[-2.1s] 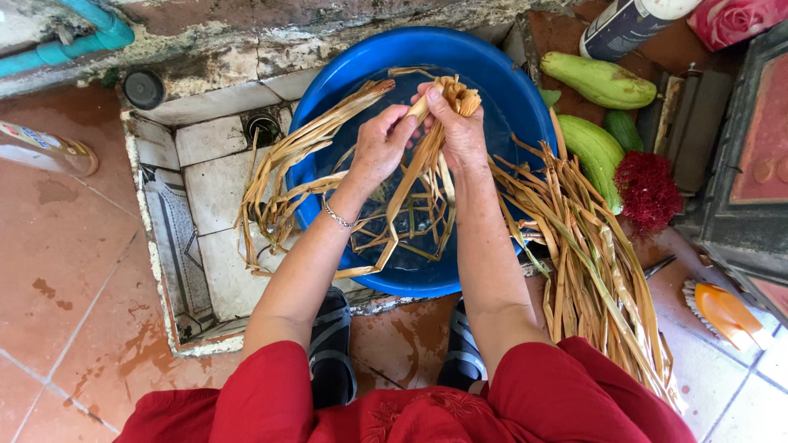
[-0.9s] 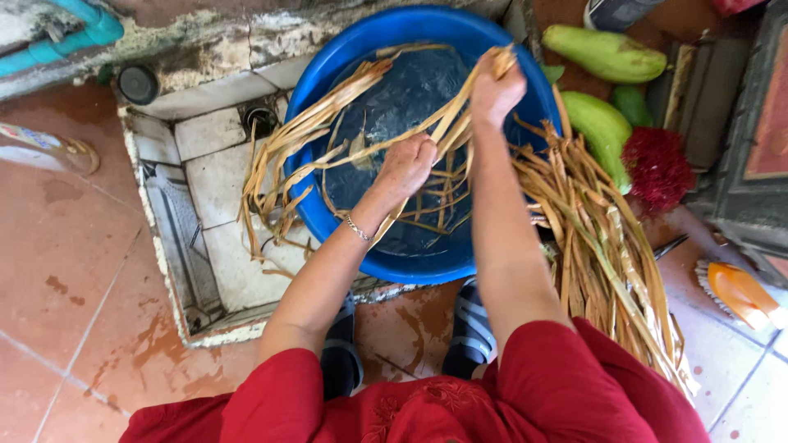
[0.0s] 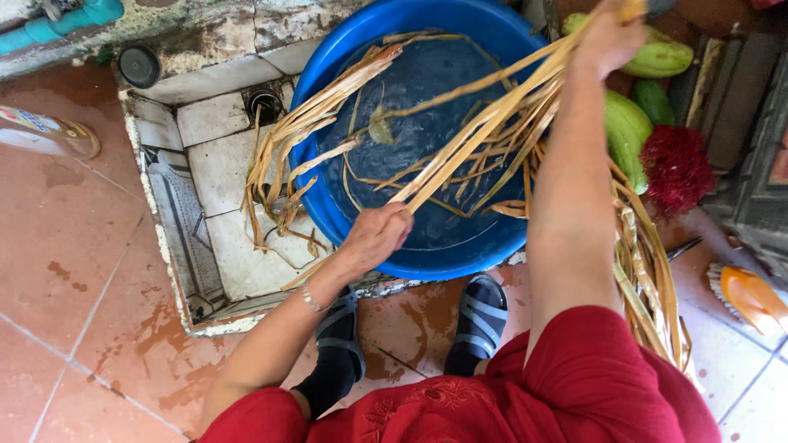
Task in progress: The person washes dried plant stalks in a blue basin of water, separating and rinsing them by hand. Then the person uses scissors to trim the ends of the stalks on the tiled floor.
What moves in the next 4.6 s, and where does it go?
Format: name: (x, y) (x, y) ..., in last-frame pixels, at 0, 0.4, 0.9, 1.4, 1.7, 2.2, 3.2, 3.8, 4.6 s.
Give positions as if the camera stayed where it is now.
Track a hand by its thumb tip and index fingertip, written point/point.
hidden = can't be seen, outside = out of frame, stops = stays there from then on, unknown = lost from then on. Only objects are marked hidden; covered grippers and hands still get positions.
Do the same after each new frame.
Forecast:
bundle of dried stalks: (511, 108) (499, 82) (460, 103) (453, 111) (446, 115) (481, 112) (539, 114) (447, 175) (450, 119)
left hand: (400, 217)/(403, 233) (349, 210)/(352, 193) (434, 73)/(430, 75) (435, 79)/(437, 79) (434, 87)/(439, 102) (431, 157)/(434, 166) (391, 211)/(392, 221) (342, 143)/(340, 138) (435, 104)/(438, 114)
right hand: outside outside (470, 29)/(455, 25) (449, 39)/(443, 36) (448, 32)/(448, 37) (534, 7)/(535, 7) outside (415, 152)/(423, 140) (449, 40)/(452, 42)

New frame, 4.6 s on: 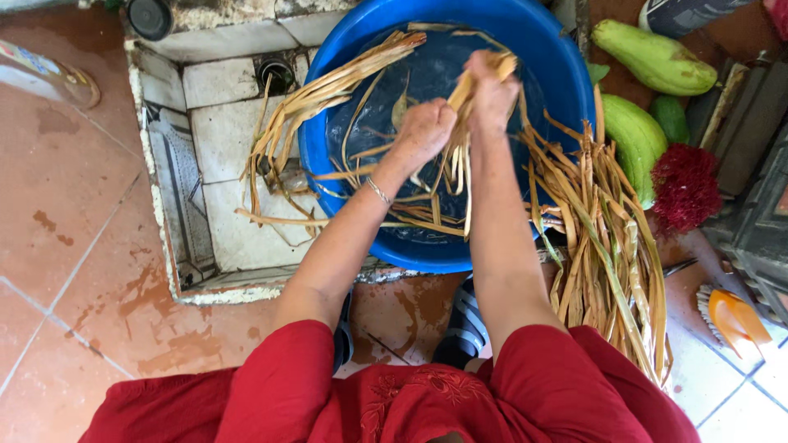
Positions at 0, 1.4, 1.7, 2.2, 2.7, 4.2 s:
bundle of dried stalks: (463, 123) (494, 144) (450, 169) (451, 153) (461, 104) (462, 98)
small bunch of loose dried stalks: (314, 98) (314, 98) (314, 98) (335, 81) (310, 115) (310, 115)
left hand: (450, 105)/(451, 116) (378, 171)/(381, 153) (378, 175)/(377, 172) (365, 70)/(361, 63) (395, 105)/(394, 98) (388, 60)/(392, 56)
right hand: (471, 45)/(474, 47) (494, 75)/(499, 77) (447, 125)/(452, 121) (458, 101)/(461, 98) (484, 37)/(486, 31) (444, 73)/(447, 61)

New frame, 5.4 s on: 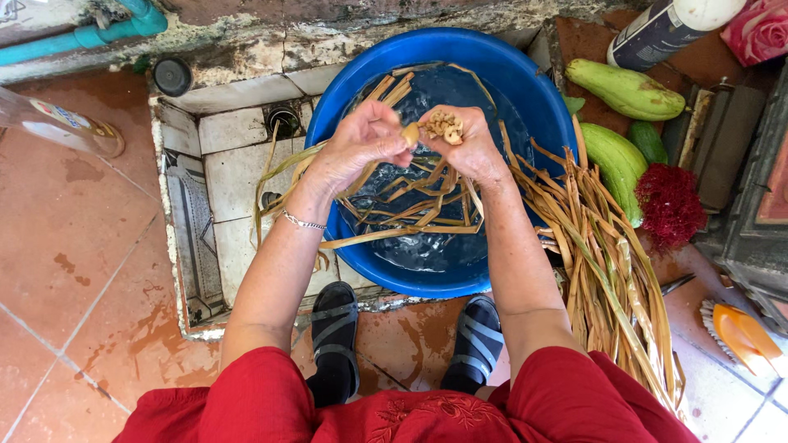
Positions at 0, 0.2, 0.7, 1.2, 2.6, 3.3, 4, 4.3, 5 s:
bundle of dried stalks: (446, 148) (441, 149) (433, 149) (445, 149) (484, 146) (520, 148) (528, 142) (457, 181) (455, 170)
left hand: (400, 138)/(399, 133) (412, 146)/(416, 122) (407, 129)/(405, 125) (425, 139)/(424, 120) (458, 178)/(457, 195) (454, 225)/(458, 241) (362, 234)/(364, 218) (383, 149)/(386, 135) (376, 140)/(376, 120)
right hand: (418, 137)/(420, 130) (421, 136)/(422, 127) (414, 129)/(413, 117) (449, 90)/(448, 84) (538, 73)/(526, 82) (599, 78)/(598, 72) (554, 61)/(571, 53) (450, 129)/(446, 129) (442, 120)/(437, 123)

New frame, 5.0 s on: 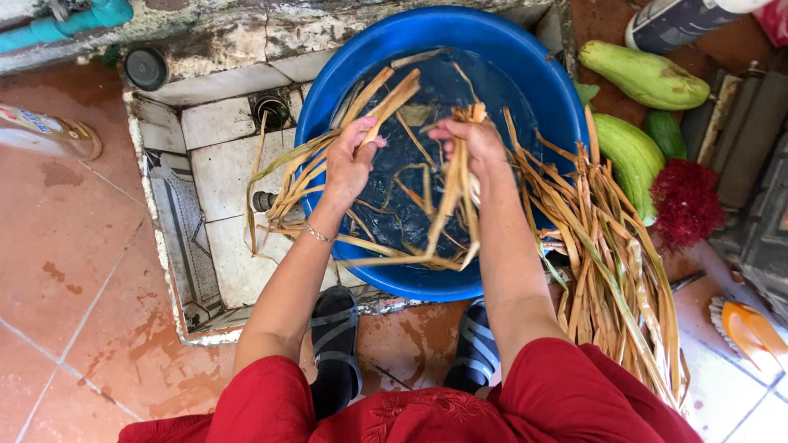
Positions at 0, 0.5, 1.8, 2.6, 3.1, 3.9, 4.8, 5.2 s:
bundle of dried stalks: (458, 172) (446, 161) (520, 157) (503, 154) (461, 194) (447, 162) (483, 140) (453, 129)
left hand: (373, 143)/(372, 121) (413, 169)/(407, 151) (438, 227)/(436, 231) (369, 183)/(367, 176) (373, 168)/(374, 166) (425, 121)/(433, 135) (452, 105)/(448, 127) (359, 111)/(361, 97)
right hand: (444, 119)/(438, 121) (443, 106)/(444, 97) (610, 87)/(599, 89) (478, 75)/(495, 58) (430, 165)/(441, 158) (434, 111)/(425, 105) (498, 46)/(494, 48) (434, 92)/(426, 67)

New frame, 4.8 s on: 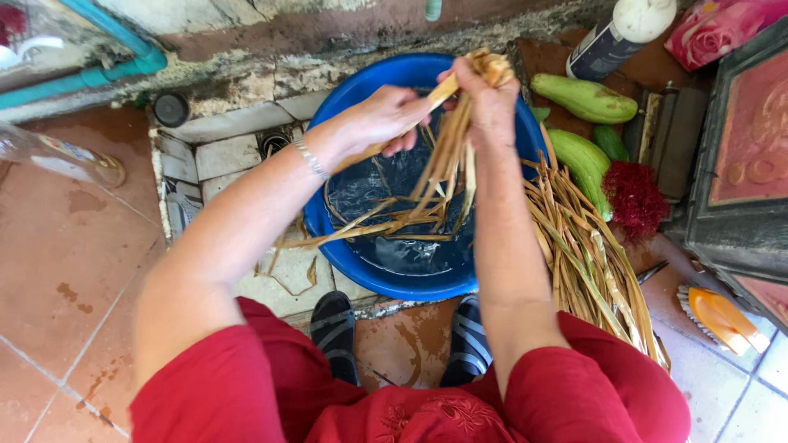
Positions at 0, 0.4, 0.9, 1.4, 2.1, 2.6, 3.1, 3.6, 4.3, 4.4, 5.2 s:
bundle of dried stalks: (453, 135) (428, 125) (395, 150) (392, 156) (391, 158) (387, 161) (392, 159) (438, 138) (395, 155) (395, 156) (424, 149)
left hand: (426, 108)/(425, 127) (355, 117)/(357, 107) (317, 104)/(319, 96) (322, 123)/(313, 112) (344, 141)/(350, 123) (355, 137)/(355, 132) (345, 115)/(345, 100) (342, 146)/(346, 152) (389, 120)/(391, 136) (397, 116)/(394, 133) (398, 162)/(401, 182)
right hand: (457, 65)/(455, 68) (412, 97)/(403, 76) (370, 137)/(373, 131) (365, 136)/(360, 121) (364, 133)/(368, 127) (364, 138)/(367, 127) (388, 101)/(381, 91) (485, 80)/(476, 77) (395, 98)/(385, 93) (402, 97)/(388, 96) (469, 82)/(461, 92)

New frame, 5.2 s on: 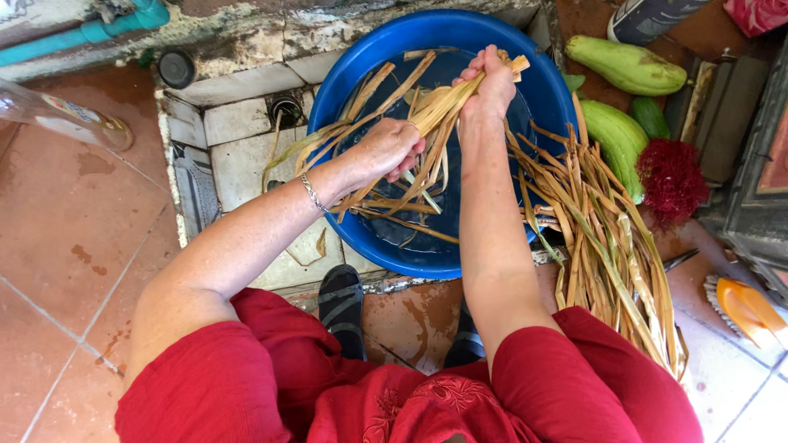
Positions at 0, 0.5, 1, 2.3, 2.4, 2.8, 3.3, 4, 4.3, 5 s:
bundle of dried stalks: (443, 117) (506, 123) (543, 127) (437, 157) (439, 141) (432, 117) (407, 118) (425, 119) (455, 108) (486, 111)
left hand: (414, 131)/(416, 154) (390, 190)/(386, 210) (323, 216)/(319, 234) (384, 116)/(384, 118) (386, 104)/(392, 98) (401, 111)/(406, 122) (404, 67)/(407, 89) (419, 101)/(418, 122) (421, 128)/(421, 147) (433, 158)/(433, 181)
right hand: (498, 41)/(488, 52) (618, 56)/(600, 60) (668, 64)/(669, 70) (418, 124)/(416, 126) (424, 97)/(423, 94) (436, 61)/(432, 59) (413, 60)/(400, 49) (451, 28)/(447, 31) (496, 17)/(491, 27) (554, 27)/(552, 31)

